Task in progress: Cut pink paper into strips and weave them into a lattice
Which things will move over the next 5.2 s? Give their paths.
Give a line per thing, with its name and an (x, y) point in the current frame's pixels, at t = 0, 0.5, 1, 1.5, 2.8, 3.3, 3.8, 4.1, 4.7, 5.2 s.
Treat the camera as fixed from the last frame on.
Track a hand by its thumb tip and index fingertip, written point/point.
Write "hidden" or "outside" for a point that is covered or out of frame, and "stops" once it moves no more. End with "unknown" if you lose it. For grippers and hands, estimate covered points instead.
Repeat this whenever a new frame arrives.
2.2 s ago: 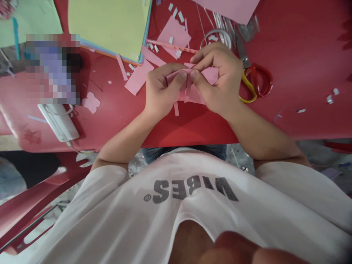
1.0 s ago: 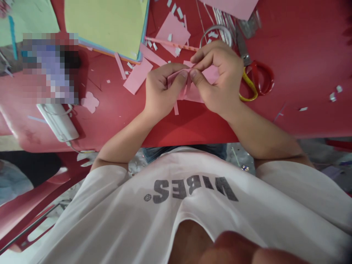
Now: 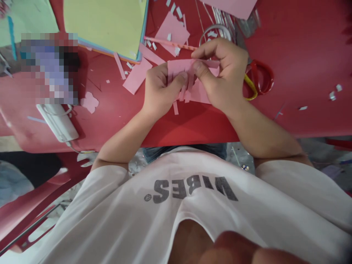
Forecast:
pink paper strip lattice: (187, 75) (188, 75) (186, 78) (186, 79) (177, 78) (176, 81) (175, 77) (174, 74) (184, 81) (185, 78)
left hand: (188, 71)/(183, 82) (194, 70)/(184, 68) (189, 74)/(180, 63) (188, 75)/(181, 63) (176, 69)/(168, 56) (178, 66)/(170, 58) unknown
right hand: (194, 64)/(192, 62) (191, 68)/(193, 60) (191, 70)/(195, 54) (191, 72)/(194, 60) (180, 84)/(188, 87) (180, 85)/(186, 91) (178, 87)/(187, 91) (180, 82)/(190, 87) (189, 64)/(192, 73) (189, 68)/(191, 76)

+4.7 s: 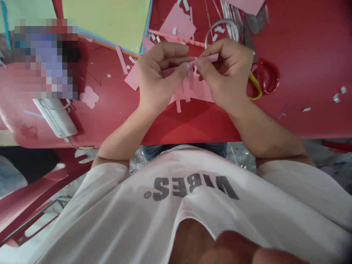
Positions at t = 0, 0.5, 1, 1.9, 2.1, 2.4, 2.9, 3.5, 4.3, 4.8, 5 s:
pink paper strip lattice: (190, 76) (192, 73) (192, 75) (189, 75) (189, 75) (188, 74) (190, 73) (191, 72) (189, 67) (199, 64) (205, 63)
left hand: (190, 70)/(183, 51) (194, 74)/(184, 62) (193, 69)/(187, 53) (186, 67)/(184, 54) (186, 67)/(185, 54) (188, 66)/(184, 52) (188, 69)/(187, 53) (193, 75)/(183, 63) (176, 67)/(185, 45) (177, 70)/(176, 31) (176, 65)/(175, 23)
right hand: (197, 58)/(199, 68) (196, 62)/(198, 72) (199, 60)/(201, 69) (193, 74)/(200, 79) (191, 74)/(199, 77) (191, 73)/(197, 68) (203, 61)/(199, 68) (197, 65)/(196, 74) (211, 46)/(214, 52) (188, 58)/(205, 56) (208, 51)/(218, 47)

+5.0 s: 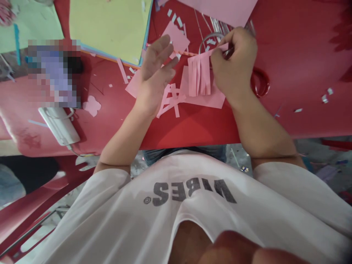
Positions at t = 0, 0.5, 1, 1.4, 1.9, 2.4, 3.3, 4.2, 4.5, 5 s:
white tape roll: (212, 49) (212, 49) (215, 49) (217, 50) outside (203, 72) (217, 72) (223, 71) (250, 33) (249, 35)
small piece of white tape: hidden hidden hidden hidden hidden hidden hidden (169, 69) (174, 62) (193, 71)
left hand: (172, 75)/(170, 40) (175, 89)/(177, 81) (184, 103)/(187, 89) (189, 102)/(192, 84) (191, 98)/(194, 82) (200, 100)/(188, 49) (196, 94)/(205, 73) (164, 64)/(174, 72) (172, 59)/(174, 69) (190, 85)/(194, 68)
right hand: (202, 61)/(210, 58) (177, 136)/(164, 136) (258, 4)/(224, 53) (221, 66)/(218, 67) (263, 31)/(260, 30) (205, 102)/(207, 102) (201, 92)/(203, 94) (210, 96)/(204, 98) (226, 47)/(231, 59) (212, 83)/(220, 77)

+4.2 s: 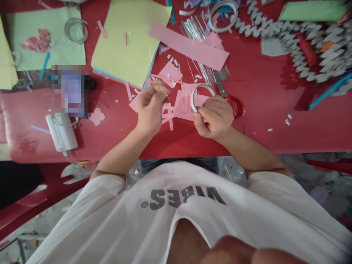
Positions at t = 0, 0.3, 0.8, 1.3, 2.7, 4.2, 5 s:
white tape roll: (203, 98) (224, 75) stops
small piece of white tape: (166, 94) (170, 90) (183, 96) (196, 102) (201, 102) (203, 100) (204, 99)
left hand: (162, 90)/(170, 95) (168, 88)/(170, 94) (181, 106)/(184, 94) (188, 123)/(197, 101) (193, 130)/(201, 101) (196, 133)/(202, 99) (195, 129)/(203, 101)
right hand: (196, 114)/(192, 115) (209, 82)/(214, 89) (197, 106)/(202, 102) (196, 107)/(201, 108) (200, 108)/(211, 117) (201, 108)/(208, 113) (204, 108)/(218, 102)

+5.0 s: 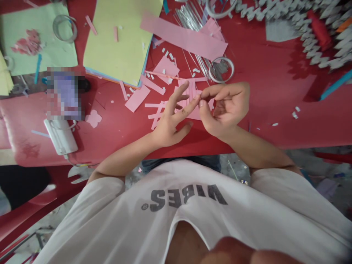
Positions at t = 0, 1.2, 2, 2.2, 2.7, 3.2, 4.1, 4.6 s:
small piece of white tape: (200, 96) (198, 95) (198, 94) (200, 96) (197, 108) (194, 95) (195, 94) (188, 88)
left hand: (192, 129)/(199, 99) (193, 128)/(200, 95) (192, 128)/(196, 93) (192, 130)/(197, 94) (177, 113)/(191, 87) (173, 110)/(191, 93) (184, 129)/(192, 94) unknown
right hand: (200, 106)/(215, 99) (201, 96)/(212, 89) (201, 93)/(211, 90) (197, 90)/(213, 90) (197, 104)/(207, 101) (197, 101)/(193, 94) (200, 99)/(195, 99) (195, 111)/(191, 90)

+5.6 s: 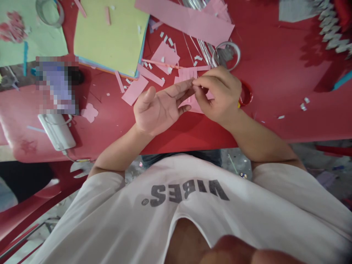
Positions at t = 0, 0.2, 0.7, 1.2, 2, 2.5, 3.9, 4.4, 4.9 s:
small piece of white tape: (193, 83) (195, 83) (193, 87) (196, 89) (214, 63) (201, 75) (192, 90) (191, 91) (190, 95)
narrow pink paper strip: hidden hidden hidden hidden hidden hidden hidden (170, 100) (170, 92)
left hand: (145, 79)/(193, 83) (155, 88)/(197, 83) (180, 115)/(195, 88) (162, 91)/(199, 88) (167, 82)/(171, 76) (165, 104)/(174, 95) (169, 98)/(172, 91) (169, 96)/(171, 94) (165, 84)/(166, 77)
right hand: (196, 87)/(191, 86) (198, 86)/(194, 84) (197, 89)/(193, 89) (196, 93)/(197, 94) (218, 61)/(211, 65) (204, 72)/(201, 72) (193, 92)/(190, 90) (193, 93)/(189, 93) (193, 94)/(189, 97)

